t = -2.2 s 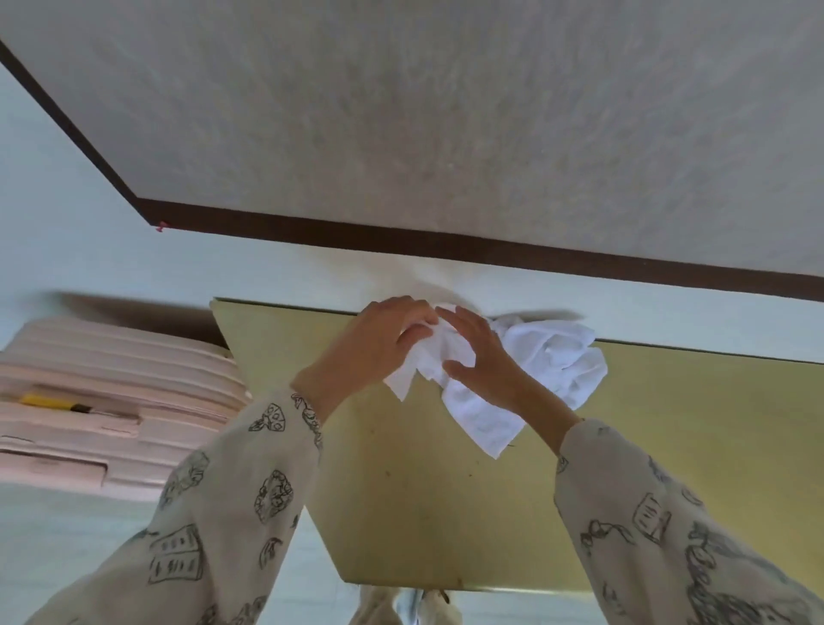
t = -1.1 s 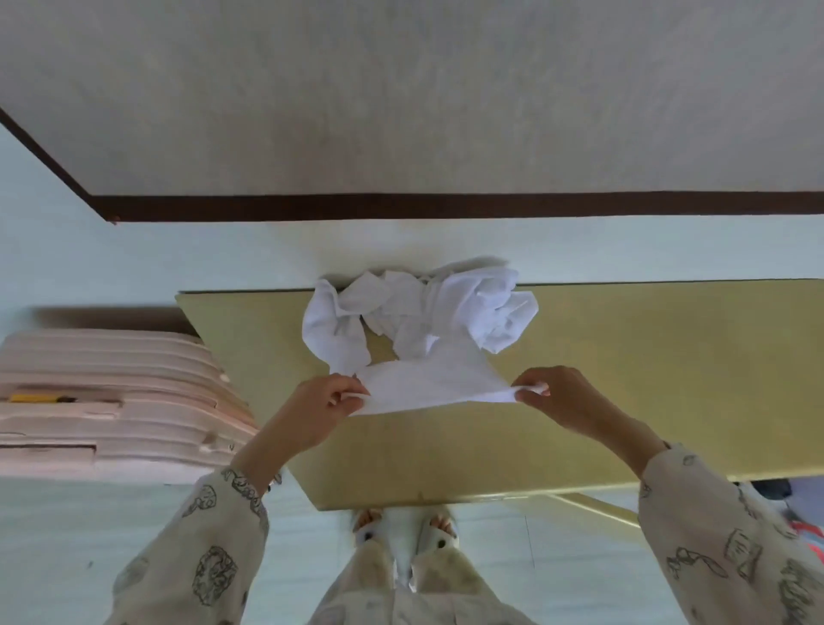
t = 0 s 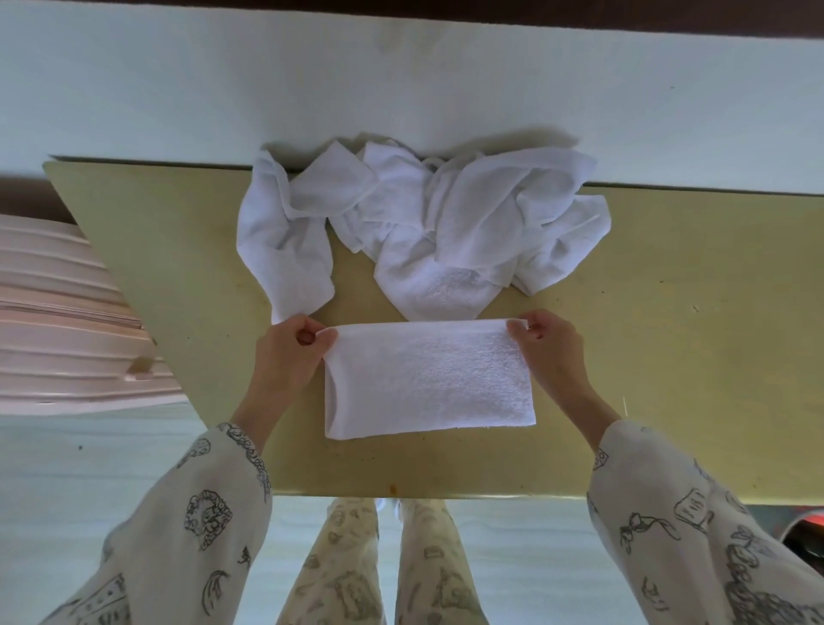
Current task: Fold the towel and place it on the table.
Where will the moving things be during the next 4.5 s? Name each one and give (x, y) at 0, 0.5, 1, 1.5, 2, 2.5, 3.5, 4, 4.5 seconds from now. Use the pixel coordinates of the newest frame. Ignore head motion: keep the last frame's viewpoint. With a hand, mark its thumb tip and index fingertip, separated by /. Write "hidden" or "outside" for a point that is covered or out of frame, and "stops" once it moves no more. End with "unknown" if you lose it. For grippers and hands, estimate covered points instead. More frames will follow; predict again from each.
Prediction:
left hand: (330, 327)/(327, 332) (326, 339)/(327, 337) (327, 335)/(322, 338) (332, 333)/(310, 327) (423, 325)/(422, 322) (384, 337)/(383, 317) (321, 394)/(306, 406) (359, 381)/(344, 335) (306, 367)/(293, 337)
right hand: (515, 318)/(510, 323) (516, 324)/(513, 326) (515, 323)/(512, 329) (511, 330)/(522, 321) (464, 325)/(461, 326) (458, 318)/(459, 309) (360, 373)/(363, 334) (453, 361)/(466, 319) (446, 368)/(458, 327)

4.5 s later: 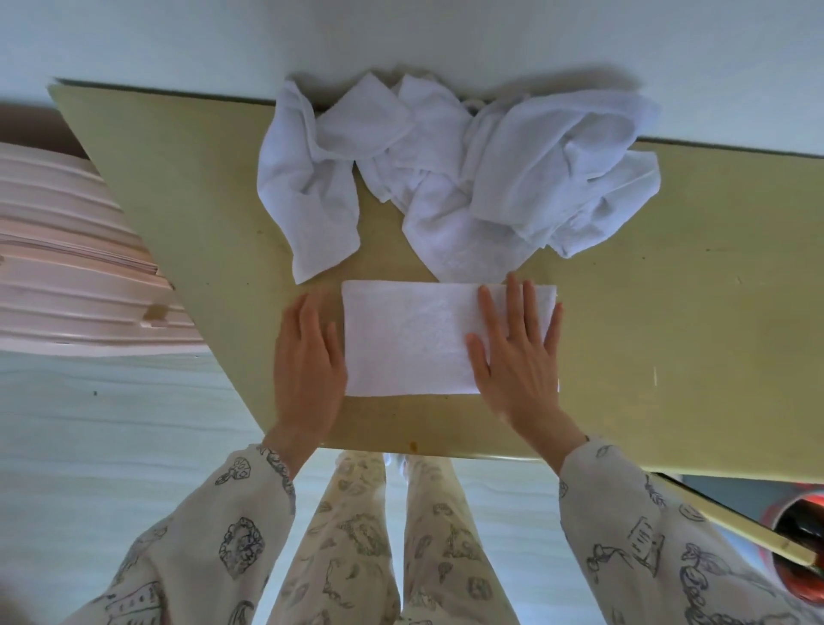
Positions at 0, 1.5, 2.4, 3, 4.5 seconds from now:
small white towel: (447, 338) (506, 335) (507, 338) (498, 338) (494, 333)
left hand: (330, 320)/(316, 289) (540, 326)/(528, 307) (483, 334)/(490, 317) (461, 387)/(468, 340) (460, 382)/(470, 334)
right hand: (473, 329)/(488, 287) (561, 344)/(541, 344) (558, 341)/(560, 340) (533, 331)/(536, 292) (508, 337)/(521, 296)

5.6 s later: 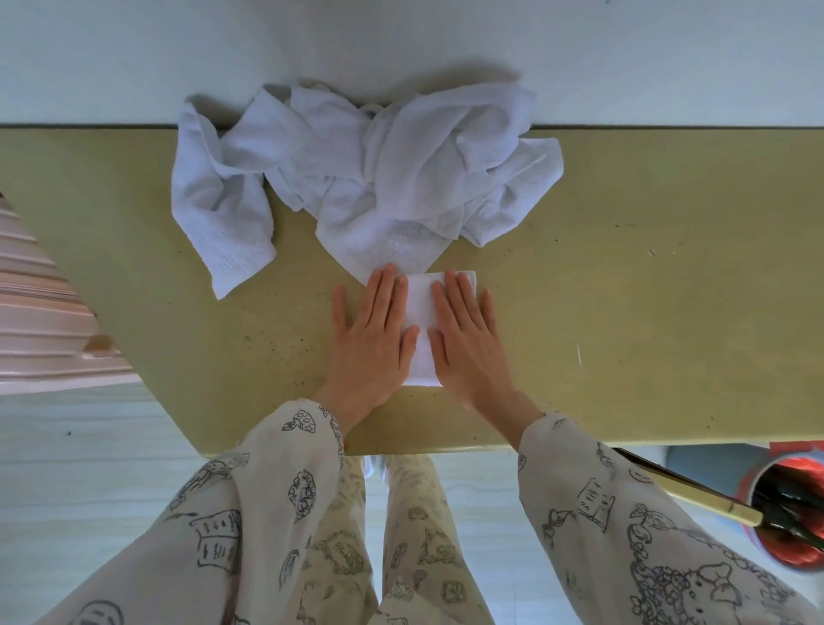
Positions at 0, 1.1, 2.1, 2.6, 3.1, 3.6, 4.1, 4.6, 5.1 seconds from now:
small white towel: (421, 327) (399, 378) hidden hidden hidden outside outside outside outside
left hand: (407, 327)/(391, 284) (390, 366)/(374, 348) unknown
right hand: (432, 322)/(440, 285) (421, 356)/(423, 342) unknown

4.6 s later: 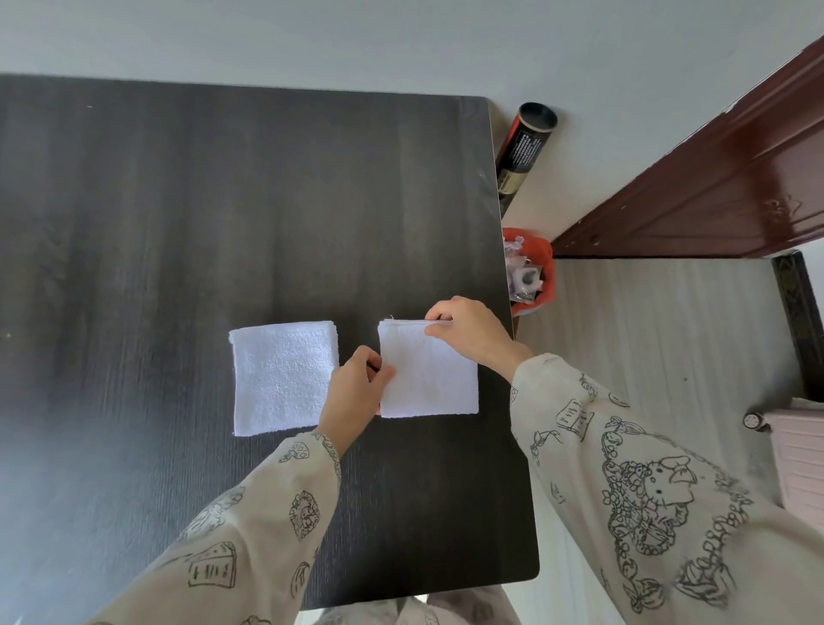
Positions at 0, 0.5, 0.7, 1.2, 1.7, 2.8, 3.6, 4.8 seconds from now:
left hand: (389, 363)/(381, 364) (384, 389)/(373, 372) (476, 406)/(477, 388) outside outside outside outside outside
right hand: (427, 323)/(426, 320) (494, 341)/(491, 321) (584, 416)/(569, 396) outside outside outside outside outside

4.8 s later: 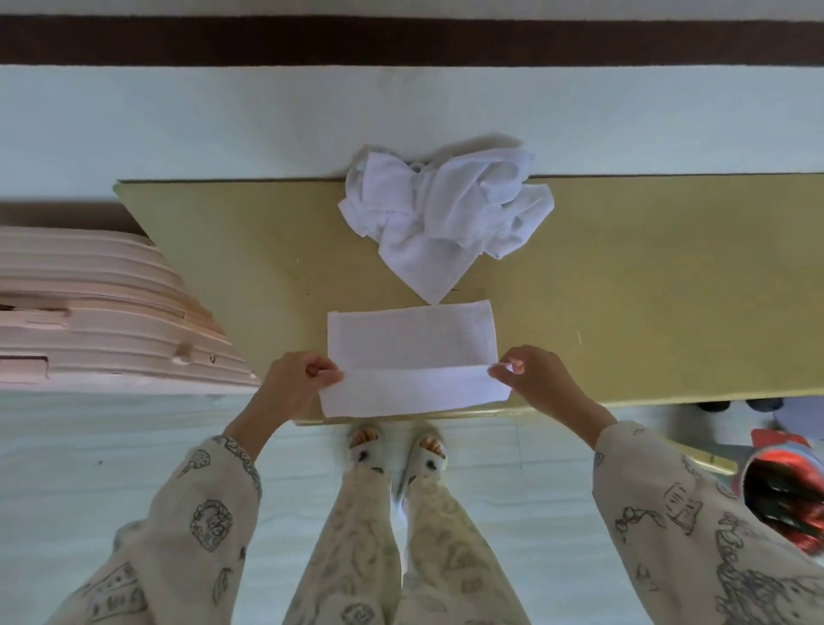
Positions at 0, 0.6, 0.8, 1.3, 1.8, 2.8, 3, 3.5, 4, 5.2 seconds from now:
left hand: (339, 373)/(335, 374) (341, 312)/(338, 313) (343, 310)/(337, 313) (330, 310)/(315, 307) (395, 355)/(389, 320) (344, 345)/(326, 346) (346, 350)/(332, 349) (348, 353)/(339, 354) (351, 350)/(339, 354) (341, 349)/(338, 357)
right hand: (491, 366)/(497, 371) (478, 302)/(477, 310) (478, 300)/(480, 307) (473, 299)/(486, 293) (435, 340)/(445, 309) (399, 352)/(405, 318) (403, 346)/(410, 318) (485, 329)/(496, 327) (486, 327)/(490, 328) (487, 318)/(493, 326)

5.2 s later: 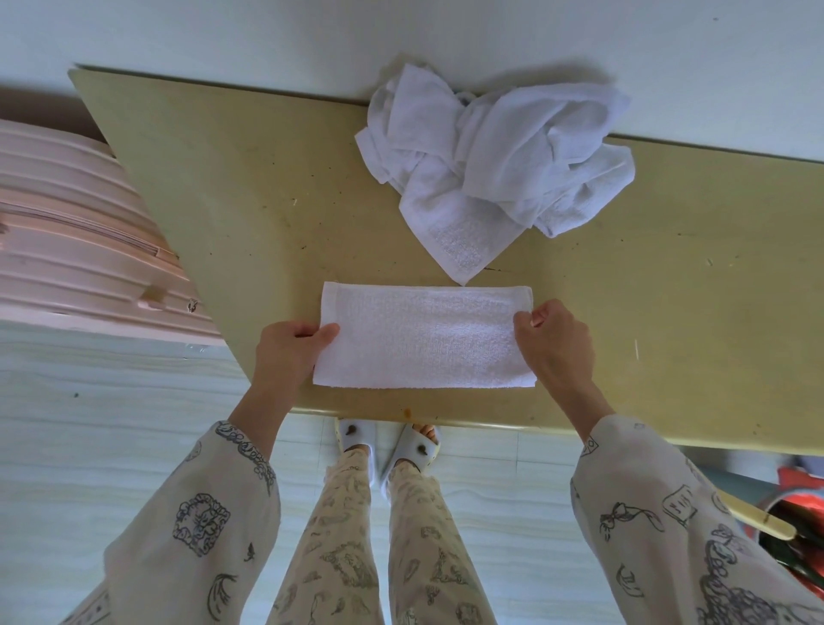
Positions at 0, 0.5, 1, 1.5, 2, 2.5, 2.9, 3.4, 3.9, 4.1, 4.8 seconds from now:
small white towel: (426, 336) (427, 336) (429, 332) (486, 324) (488, 332) (484, 334) (476, 333) (478, 335) (470, 334) (482, 339) (478, 366)
left hand: (336, 324)/(331, 333) (330, 317)/(324, 328) (342, 294)/(340, 296) (521, 304)/(514, 308) (459, 333)/(470, 318) (464, 383)/(463, 352) (444, 378)/(450, 374) (452, 331)/(458, 303) (468, 343)/(441, 296) (475, 348)/(450, 306) (487, 322)/(466, 308)
right hand: (525, 311)/(530, 321) (527, 294)/(543, 303) (422, 338)/(435, 300) (551, 330)/(532, 332) (530, 330)/(526, 329) (522, 329)/(528, 305) (494, 336)/(502, 299) (498, 332)/(503, 297) (490, 339)/(500, 300) (515, 328)/(509, 297) (519, 335)/(519, 324)

